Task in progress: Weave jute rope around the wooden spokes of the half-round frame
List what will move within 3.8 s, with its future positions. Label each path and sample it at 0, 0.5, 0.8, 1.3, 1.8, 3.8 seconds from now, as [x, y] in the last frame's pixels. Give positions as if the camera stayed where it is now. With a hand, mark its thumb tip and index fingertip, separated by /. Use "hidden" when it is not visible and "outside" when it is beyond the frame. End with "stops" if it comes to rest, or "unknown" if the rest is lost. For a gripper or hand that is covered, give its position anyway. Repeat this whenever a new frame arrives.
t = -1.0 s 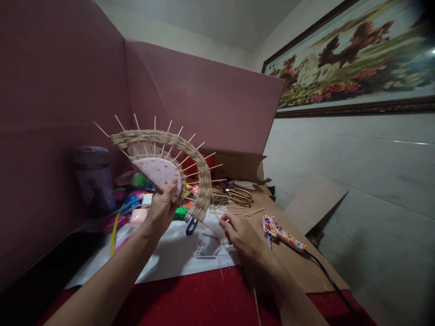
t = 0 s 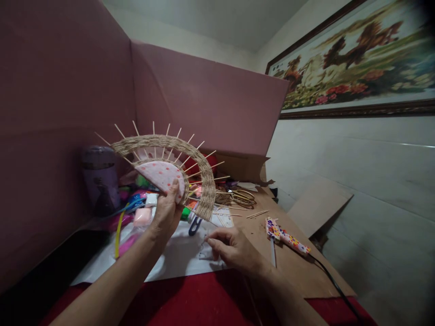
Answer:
half-round woven frame with wooden spokes: [171, 166] [171, 166] [184, 173] [191, 183] [190, 180] [203, 188]
jute rope strand: [247, 288] [238, 286] [247, 287] [265, 283] [283, 289] [272, 290]
left hand: [181, 180]/[180, 179] [177, 179]/[180, 179] [184, 182]/[189, 181] [195, 196]/[198, 189] [194, 198]/[198, 194] [201, 198]/[207, 199]
right hand: [208, 241]/[205, 247] [202, 240]/[194, 247] [210, 228]/[208, 241] [234, 222]/[238, 237] [250, 225]/[254, 237] [236, 222]/[234, 227]

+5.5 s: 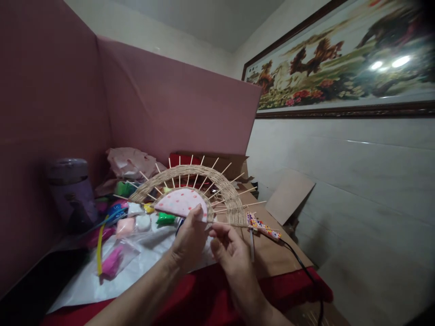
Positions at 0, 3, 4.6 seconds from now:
half-round woven frame with wooden spokes: [188, 192] [203, 245] [193, 257]
left hand: [203, 206]/[217, 207] [175, 206]/[174, 207] [176, 204]/[178, 199]
right hand: [214, 240]/[214, 227] [210, 207]/[205, 211] [202, 221]/[202, 229]

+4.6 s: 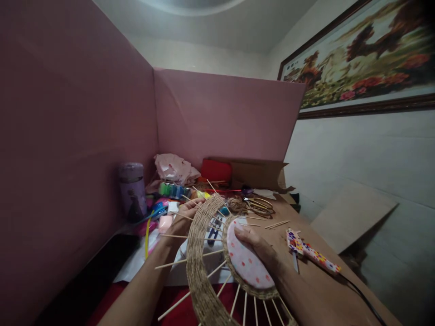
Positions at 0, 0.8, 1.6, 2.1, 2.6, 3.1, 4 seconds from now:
half-round woven frame with wooden spokes: [226, 264] [225, 264] [227, 258] [236, 256] stops
jute rope strand: [176, 249] hidden [184, 253] [184, 259] [185, 253] [189, 254] [184, 260]
left hand: [210, 207]/[211, 202] [206, 205]/[204, 206] [200, 203]/[202, 208] [189, 195]/[189, 206] [198, 202]/[197, 203] [195, 199]/[202, 205] [187, 192]/[203, 206]
right hand: [235, 229]/[235, 236] [234, 230]/[233, 238] [236, 227]/[236, 234] [243, 221]/[243, 225] stops

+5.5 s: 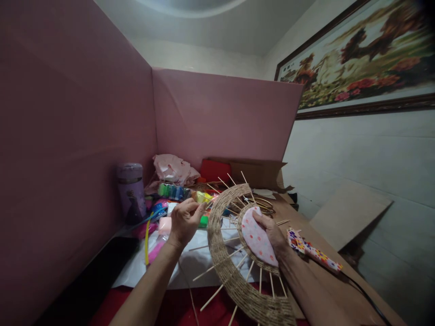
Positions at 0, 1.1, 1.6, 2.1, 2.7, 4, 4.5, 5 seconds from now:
left hand: [207, 206]/[204, 217] [202, 198]/[210, 212] [195, 195]/[209, 211] [193, 195]/[208, 209] [205, 202]/[207, 213] [209, 217]/[210, 215] [206, 206]/[210, 215] [209, 210]/[206, 212]

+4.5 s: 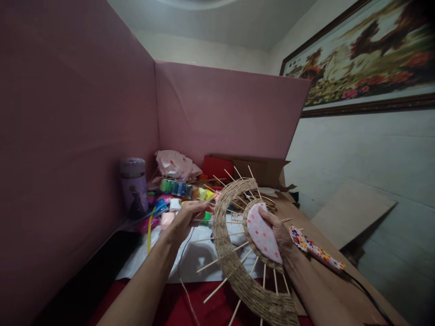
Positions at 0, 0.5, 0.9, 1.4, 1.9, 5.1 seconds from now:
half-round woven frame with wooden spokes: [246, 241] [246, 242] [247, 242] [246, 242] [247, 242] [253, 227]
jute rope strand: [179, 266] [179, 267] [179, 267] [180, 266] [179, 267] [202, 262]
left hand: [209, 202]/[212, 211] [212, 206]/[209, 208] [212, 209]/[209, 211] [211, 209]/[206, 211] [212, 211]/[212, 210] [213, 196]/[221, 215]
right hand: [257, 211]/[256, 214] [257, 211]/[257, 216] [257, 210]/[257, 216] [257, 210]/[257, 216] [258, 210]/[255, 215] [271, 206]/[264, 203]

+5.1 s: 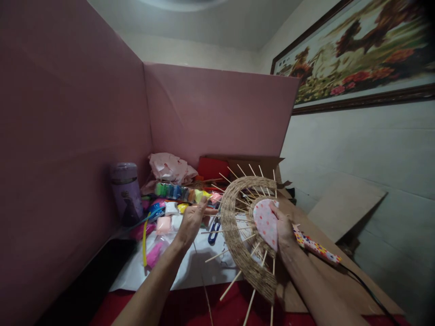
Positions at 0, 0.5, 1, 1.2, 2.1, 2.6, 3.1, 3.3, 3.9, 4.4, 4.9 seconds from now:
half-round woven frame with wooden spokes: [251, 226] [252, 223] [253, 221] [253, 221] [256, 216] stops
jute rope strand: [200, 267] [201, 268] [200, 270] [200, 272] [211, 269] [212, 269] [210, 270] [210, 269] [211, 268] [208, 269] [205, 273]
left hand: [208, 197]/[217, 217] [208, 198]/[215, 215] [213, 210]/[213, 212] [211, 210]/[211, 213] [218, 216]/[217, 221] [216, 211]/[222, 213] [216, 220]/[222, 218] [217, 220]/[222, 219] [211, 210]/[215, 210] [214, 218]/[220, 220] [221, 231]/[224, 226]

